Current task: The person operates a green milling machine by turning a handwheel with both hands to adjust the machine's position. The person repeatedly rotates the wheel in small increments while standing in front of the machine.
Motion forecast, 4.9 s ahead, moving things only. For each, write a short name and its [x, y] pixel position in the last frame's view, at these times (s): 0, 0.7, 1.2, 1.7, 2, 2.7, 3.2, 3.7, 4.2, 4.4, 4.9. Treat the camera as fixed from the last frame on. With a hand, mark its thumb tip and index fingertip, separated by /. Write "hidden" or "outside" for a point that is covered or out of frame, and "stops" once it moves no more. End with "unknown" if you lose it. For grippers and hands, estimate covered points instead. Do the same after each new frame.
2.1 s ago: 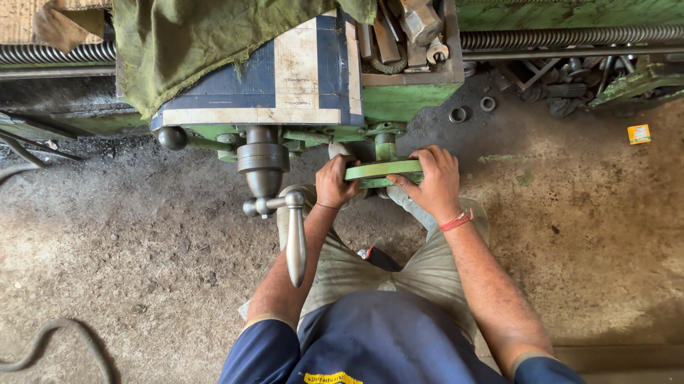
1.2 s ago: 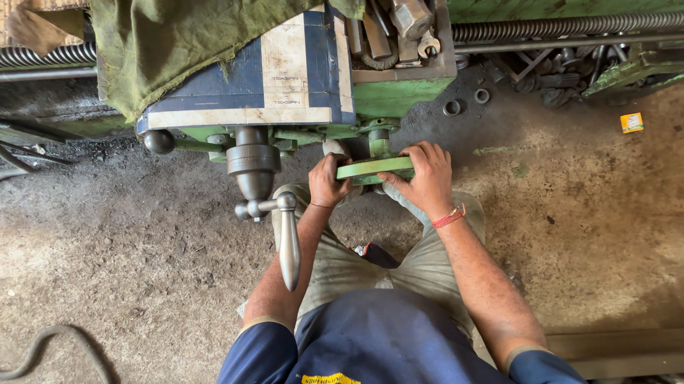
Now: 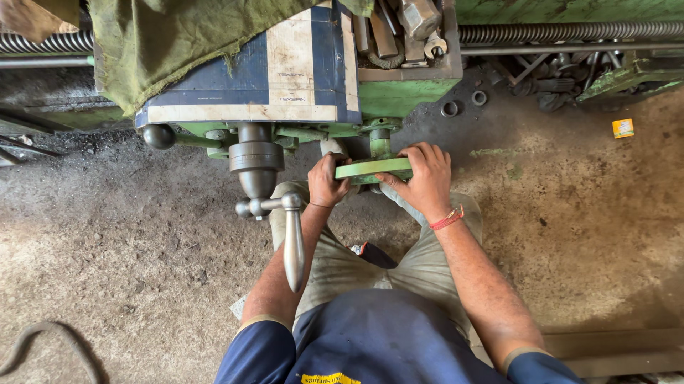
green handwheel: [378, 170] [376, 169] [378, 170] [379, 169] [380, 169] [381, 170] [390, 175] [393, 173] [395, 166] [393, 174] [383, 176]
left hand: [350, 164]/[342, 159] [349, 164]/[341, 159] [348, 165]/[341, 159] [349, 164]/[340, 159] [349, 164]/[340, 161] [347, 167]/[338, 162] [359, 178]/[356, 153] [360, 175]/[361, 150] [357, 170]/[359, 148] [356, 177]/[354, 154] [350, 167]/[348, 159]
right hand: [376, 177]/[403, 158] [373, 177]/[401, 156] [371, 178]/[400, 157] [370, 177]/[399, 157] [370, 177]/[398, 158] [368, 177]/[395, 158] [365, 184]/[392, 159] [377, 183]/[388, 159] [415, 167]/[424, 149] [421, 169]/[427, 155] [418, 170]/[426, 162]

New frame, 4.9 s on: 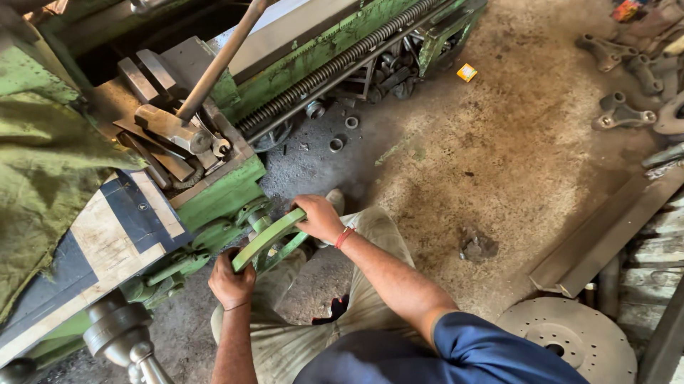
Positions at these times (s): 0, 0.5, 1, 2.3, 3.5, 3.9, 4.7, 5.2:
green handwheel: [273, 243] [270, 245] [268, 247] [268, 241] [263, 248] [261, 248] [263, 251] [257, 252]
left hand: [244, 254]/[237, 250] [241, 253]/[233, 254] [239, 252]/[232, 256] [236, 250]/[230, 254] [231, 263]/[223, 263] [229, 260]/[222, 266] [238, 262]/[227, 260] [230, 259]/[223, 264]
right hand: [295, 220]/[295, 211] [295, 222]/[293, 211] [295, 221]/[291, 209] [285, 216]/[287, 208] [280, 223]/[279, 216] stops

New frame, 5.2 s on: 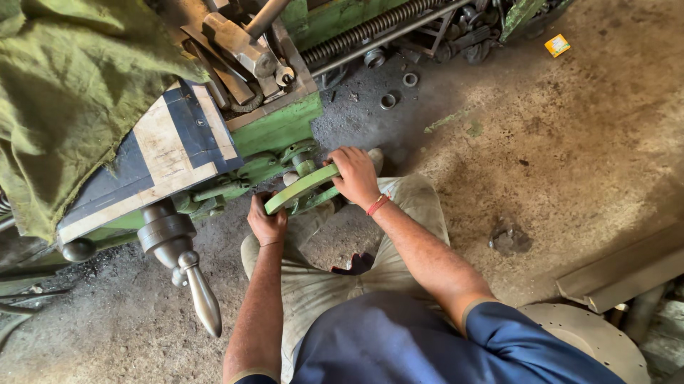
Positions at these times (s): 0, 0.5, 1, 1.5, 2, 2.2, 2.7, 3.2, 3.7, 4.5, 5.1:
left hand: [277, 193]/[270, 197] [276, 195]/[269, 198] [278, 196]/[270, 198] [278, 196]/[270, 199] [280, 197]/[273, 198] [280, 196]/[274, 198] [282, 196]/[275, 200] [282, 197]/[276, 201] [283, 197]/[276, 200] [284, 201]/[277, 200] [298, 208]/[283, 184]

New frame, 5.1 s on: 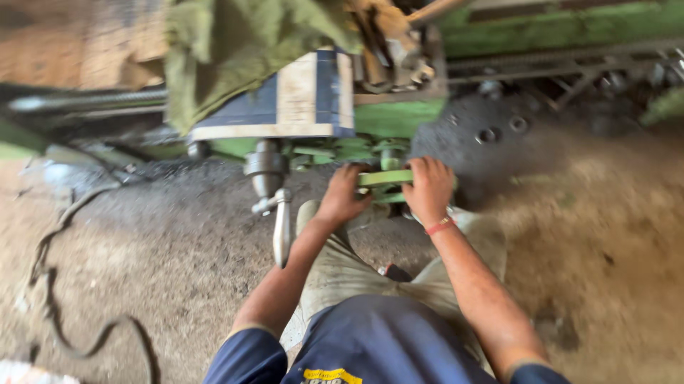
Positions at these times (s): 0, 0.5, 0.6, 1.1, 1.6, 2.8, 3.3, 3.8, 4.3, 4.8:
left hand: [367, 197]/[364, 170] [379, 186]/[365, 166] [378, 186]/[362, 166] [374, 183]/[364, 157] stops
right hand: [407, 178]/[409, 166] [398, 180]/[399, 166] [397, 179]/[399, 167] [418, 175]/[426, 166] [424, 179]/[432, 176] [425, 181]/[435, 178] [426, 181]/[435, 177] [427, 180]/[434, 177] [427, 180]/[435, 175] [429, 179]/[435, 170]

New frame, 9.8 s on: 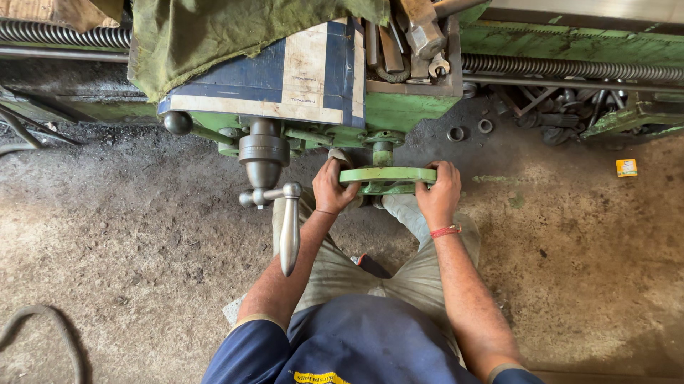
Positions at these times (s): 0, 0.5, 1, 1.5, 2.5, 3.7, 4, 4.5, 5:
right hand: [422, 178]/[429, 171] [421, 178]/[429, 170] [422, 176]/[429, 169] [417, 181]/[426, 170] [413, 179]/[422, 170] [409, 184]/[420, 169] [409, 182]/[420, 170] [409, 186]/[418, 171] [405, 187]/[419, 170]

